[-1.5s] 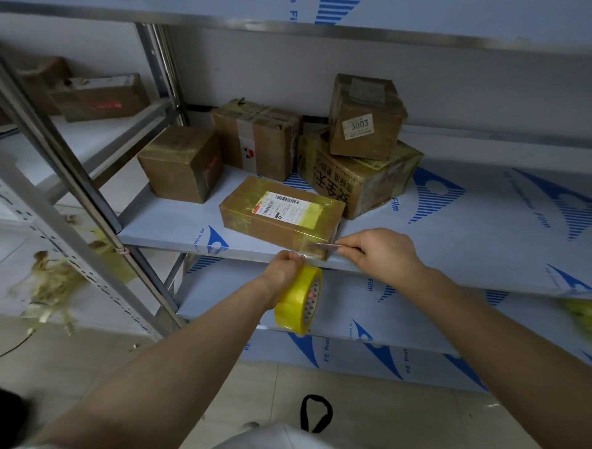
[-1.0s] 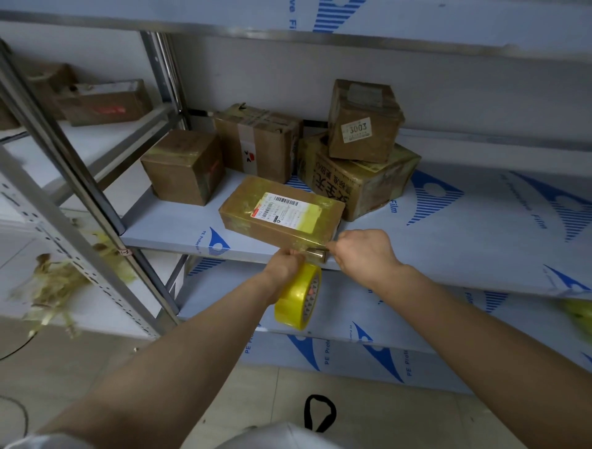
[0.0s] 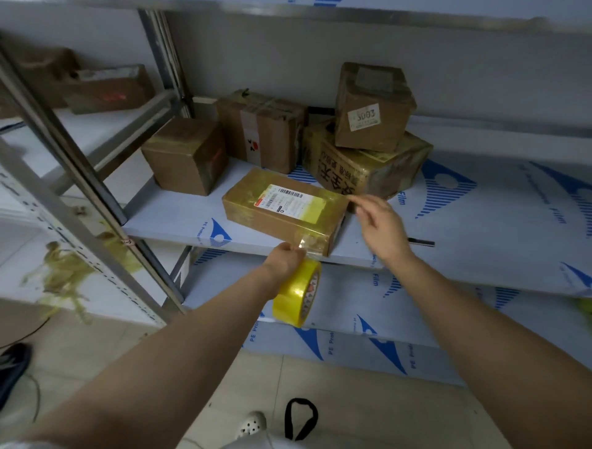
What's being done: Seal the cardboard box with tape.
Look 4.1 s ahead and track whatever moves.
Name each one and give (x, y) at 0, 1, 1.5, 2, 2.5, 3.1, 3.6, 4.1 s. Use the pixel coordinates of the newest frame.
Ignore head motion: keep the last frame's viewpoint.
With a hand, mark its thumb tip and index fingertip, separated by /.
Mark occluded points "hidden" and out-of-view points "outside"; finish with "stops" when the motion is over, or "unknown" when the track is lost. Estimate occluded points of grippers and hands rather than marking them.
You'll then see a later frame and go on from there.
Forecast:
yellow tape roll: (298, 292) (281, 302) (277, 298) (272, 293) (280, 284) (325, 286) (359, 281) (375, 271)
left hand: (305, 247)/(304, 252) (286, 256)/(288, 262) (281, 252)/(281, 257) (277, 252)/(277, 254) (288, 256)/(284, 252) (335, 255)/(334, 253) (372, 242)/(370, 248) (384, 229)/(386, 236)
right hand: (360, 207)/(352, 194) (306, 244)/(303, 204) (318, 246)/(304, 203) (312, 245)/(302, 204) (293, 235)/(303, 231) (373, 218)/(368, 224) (379, 246)/(378, 245) (399, 239)/(395, 229)

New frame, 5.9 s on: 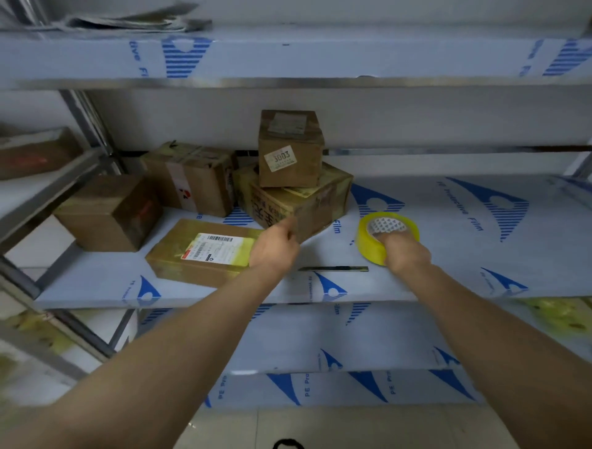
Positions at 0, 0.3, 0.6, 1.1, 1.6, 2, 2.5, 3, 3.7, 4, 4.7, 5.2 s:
yellow tape roll: hidden (385, 242) (383, 243) (383, 243) (383, 243) (383, 243) (383, 243) (384, 242) (307, 241) (292, 244) (252, 274) (212, 290)
left hand: (288, 233)/(297, 216) (253, 251)/(258, 235) (228, 246)/(234, 231) (229, 250)/(225, 233) (173, 238)/(164, 220) (146, 253)/(140, 253) (167, 254)/(144, 247) (190, 245)/(166, 239) (282, 223)/(286, 203) (268, 221)/(273, 202) (234, 227)/(231, 231) (203, 245)/(205, 251)

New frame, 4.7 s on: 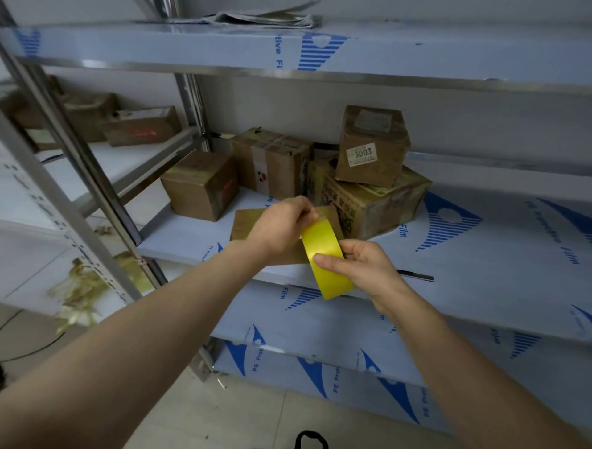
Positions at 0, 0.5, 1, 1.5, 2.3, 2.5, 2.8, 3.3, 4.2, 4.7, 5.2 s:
flat cardboard box with white shipping label: (282, 237) (282, 237) (282, 237) (282, 237) (282, 237) (282, 237) (282, 237) (282, 237) (284, 234) (284, 231) (273, 227)
yellow tape roll: (327, 258) (281, 264) (242, 232) (217, 230) (221, 242) (222, 242) (225, 245) (229, 251) (228, 254) (235, 256) (245, 260)
left hand: (315, 212)/(310, 216) (282, 225)/(281, 230) (261, 180)/(251, 190) (257, 193)/(248, 199) (259, 209)/(259, 213) (257, 211)/(259, 209) (262, 195)/(256, 204) (276, 205)/(262, 211) (274, 204)/(260, 219) (281, 221)/(273, 203) (238, 247)/(251, 225)
right hand: (313, 259)/(315, 252) (270, 244)/(269, 252) (246, 229)/(255, 239) (240, 216)/(243, 216) (240, 232)/(240, 242) (241, 232)/(240, 243) (242, 232)/(242, 245) (247, 238)/(242, 250) (252, 245)/(236, 259) (249, 248)/(248, 268) (263, 243)/(256, 255)

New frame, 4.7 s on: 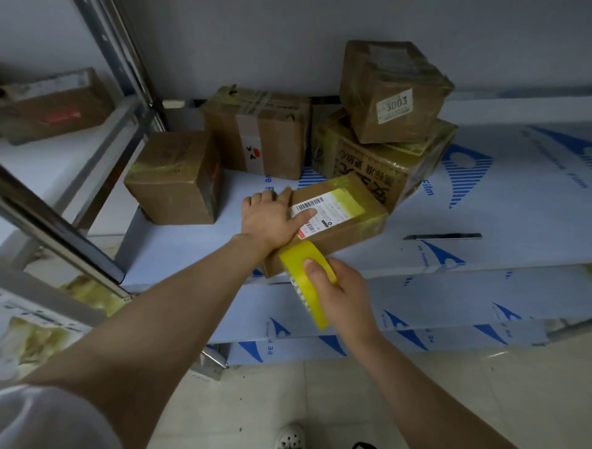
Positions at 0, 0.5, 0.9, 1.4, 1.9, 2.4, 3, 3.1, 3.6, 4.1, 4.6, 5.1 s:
flat cardboard box with white shipping label: (319, 220) (322, 224) (332, 229) (312, 236) (299, 190) (313, 200) (323, 186) (323, 187) (314, 191) (333, 207) (311, 230) (320, 224)
yellow tape roll: (309, 282) (317, 281) (330, 258) (296, 171) (309, 237) (305, 261) (304, 242) (302, 247) (304, 251) (318, 246) (276, 201) (334, 292)
left hand: (309, 208)/(285, 184) (274, 255)/(273, 221) (296, 275)/(277, 217) (306, 240)/(284, 195) (286, 223)/(273, 183) (288, 170)/(277, 162) (313, 145)/(288, 164) (318, 150)/(292, 177) (316, 151)/(295, 180) (280, 203)/(278, 180) (242, 206)/(245, 203) (241, 206)/(251, 205)
right hand: (309, 261)/(311, 285) (317, 247)/(314, 265) (321, 216)/(321, 219) (285, 117)/(285, 146) (307, 188)/(306, 216) (307, 226)/(303, 251) (307, 219)/(304, 239) (307, 225)/(309, 251) (309, 225)/(309, 247) (308, 205)/(311, 222) (264, 166)/(264, 191) (319, 259)/(325, 291)

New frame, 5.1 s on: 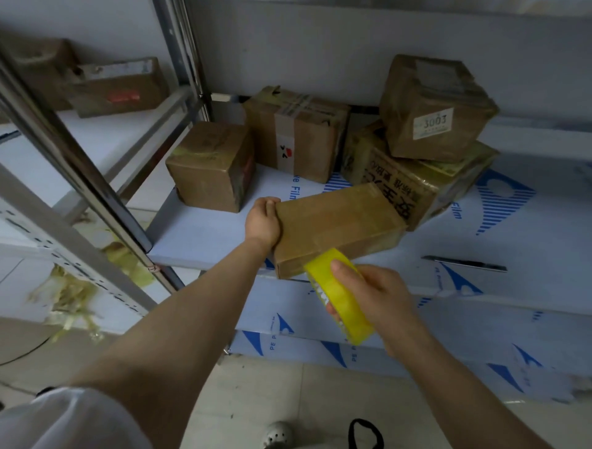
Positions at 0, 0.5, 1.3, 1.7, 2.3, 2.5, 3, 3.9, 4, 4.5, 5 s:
flat cardboard box with white shipping label: (337, 228) (337, 229) (335, 229) (333, 228) (331, 232) (330, 234) (321, 212) (332, 210) (333, 210) (329, 207) (327, 205)
yellow tape roll: (339, 295) (324, 306) (323, 308) (320, 309) (321, 312) (330, 304) (301, 182) (299, 263) (299, 260) (302, 256) (304, 254)
left hand: (267, 201)/(276, 201) (310, 193)/(289, 181) (346, 235)/(306, 199) (339, 233)/(303, 192) (299, 273)/(295, 209) (292, 268)/(294, 213) (268, 171)/(281, 179) (312, 158)/(291, 173) (330, 173)/(297, 190) (316, 157)/(293, 177) (336, 159)/(306, 176)
right hand: (329, 260)/(331, 293) (316, 277)/(319, 306) (323, 276)/(317, 299) (322, 280)/(315, 292) (321, 278)/(317, 294) (320, 280)/(313, 291) (291, 118)/(287, 164) (292, 234)/(288, 249) (292, 233)/(288, 246) (297, 233)/(293, 243) (301, 227)/(296, 240)

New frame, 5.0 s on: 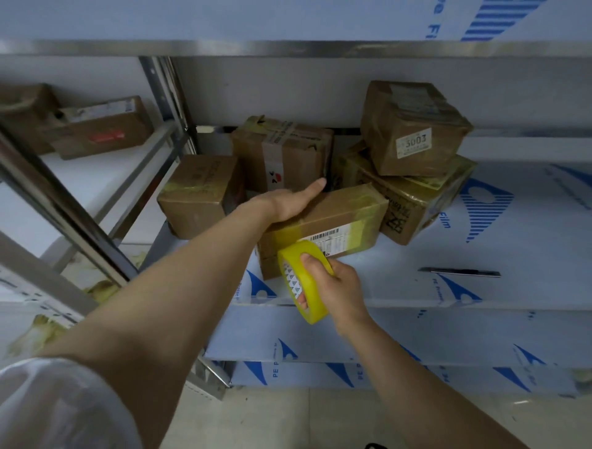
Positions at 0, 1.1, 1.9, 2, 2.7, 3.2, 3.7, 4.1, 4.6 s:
flat cardboard box with white shipping label: (322, 228) (333, 250) (341, 253) (340, 253) (339, 254) (334, 254) stops
yellow tape roll: (306, 281) (290, 231) (328, 325) (328, 325) stops
left hand: (327, 184)/(298, 200) (267, 230)/(275, 233) (272, 227)/(280, 227) (272, 228)/(280, 226) (270, 227)/(275, 223) (306, 210)/(291, 223) (345, 247)/(299, 216) (308, 212)/(290, 222) (347, 234)/(303, 207)
right hand: (300, 254)/(297, 268) (277, 209)/(275, 230) (320, 286)/(311, 306) (320, 287)/(310, 304) (320, 307)/(315, 325) (315, 302)/(317, 324) (319, 302)/(314, 319) stops

